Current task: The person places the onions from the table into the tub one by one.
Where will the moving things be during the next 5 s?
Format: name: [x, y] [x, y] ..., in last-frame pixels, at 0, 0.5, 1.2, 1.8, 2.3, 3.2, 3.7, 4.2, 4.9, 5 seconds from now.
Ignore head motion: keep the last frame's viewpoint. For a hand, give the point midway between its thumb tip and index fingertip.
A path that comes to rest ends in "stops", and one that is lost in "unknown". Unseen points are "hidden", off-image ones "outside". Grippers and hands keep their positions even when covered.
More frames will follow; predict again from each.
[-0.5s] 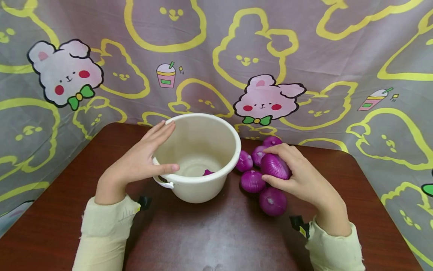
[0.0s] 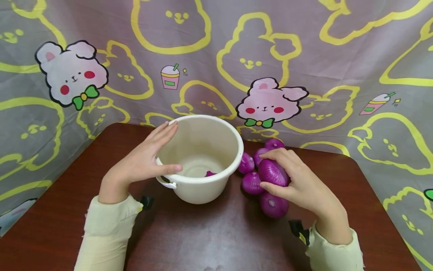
purple onion: [272, 173] [265, 174] [254, 168] [248, 162] [241, 158] [221, 152] [215, 153] [210, 151] [203, 159] [203, 159]
right hand: [259, 173] [253, 175] [243, 169] [237, 163] [229, 159] [209, 153] [202, 153] [198, 151] stops

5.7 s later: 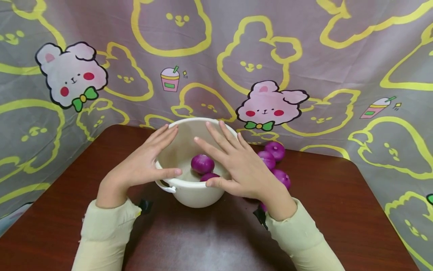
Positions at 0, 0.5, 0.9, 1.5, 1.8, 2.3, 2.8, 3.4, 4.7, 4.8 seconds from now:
right hand: [199, 159] [206, 164] [211, 168] [221, 166] [227, 164] [234, 162] [242, 161] [254, 158] [279, 149] [280, 149]

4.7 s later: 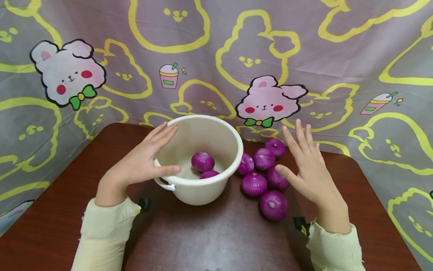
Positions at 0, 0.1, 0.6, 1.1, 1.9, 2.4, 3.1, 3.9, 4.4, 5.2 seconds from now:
right hand: [279, 147] [280, 146] [281, 146] [279, 149] [277, 155] [272, 162] [269, 167] [272, 169] [270, 174] [270, 178]

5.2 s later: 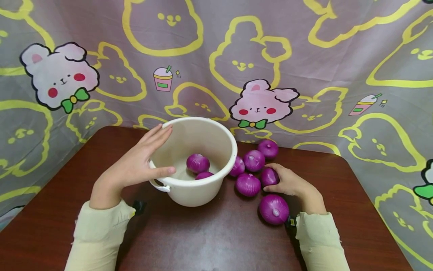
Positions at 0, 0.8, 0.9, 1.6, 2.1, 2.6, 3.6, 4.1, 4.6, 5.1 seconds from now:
purple onion: [269, 178] [273, 178] [273, 178] [275, 177] [277, 176] [280, 174] [283, 172] [285, 171] stops
right hand: [264, 178] [266, 178] [266, 178] [269, 176] [272, 176] [274, 173] [276, 171] [277, 170] stops

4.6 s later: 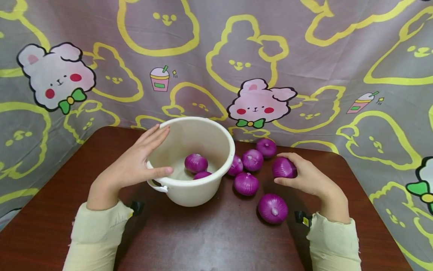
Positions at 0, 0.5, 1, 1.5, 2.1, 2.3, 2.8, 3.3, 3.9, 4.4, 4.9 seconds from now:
purple onion: [284, 169] [285, 169] [287, 168] [288, 169] [290, 169] [290, 169] [293, 170] [294, 172] [289, 174] [285, 175] [280, 178]
right hand: [277, 169] [278, 168] [280, 168] [280, 168] [282, 168] [283, 169] [284, 170] [284, 171] [279, 174] [274, 176] [269, 178]

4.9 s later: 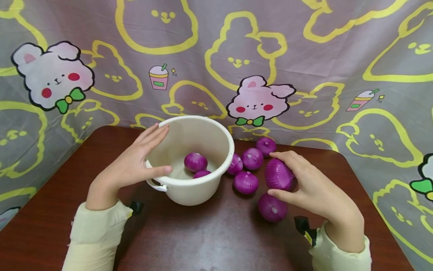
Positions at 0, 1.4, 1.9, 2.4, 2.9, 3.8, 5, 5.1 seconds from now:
purple onion: [279, 175] [259, 178] [252, 175] [249, 173] [237, 170] [215, 160] [205, 152] [206, 151]
right hand: [269, 175] [248, 177] [244, 177] [238, 174] [225, 172] [202, 162] [194, 154] [196, 153]

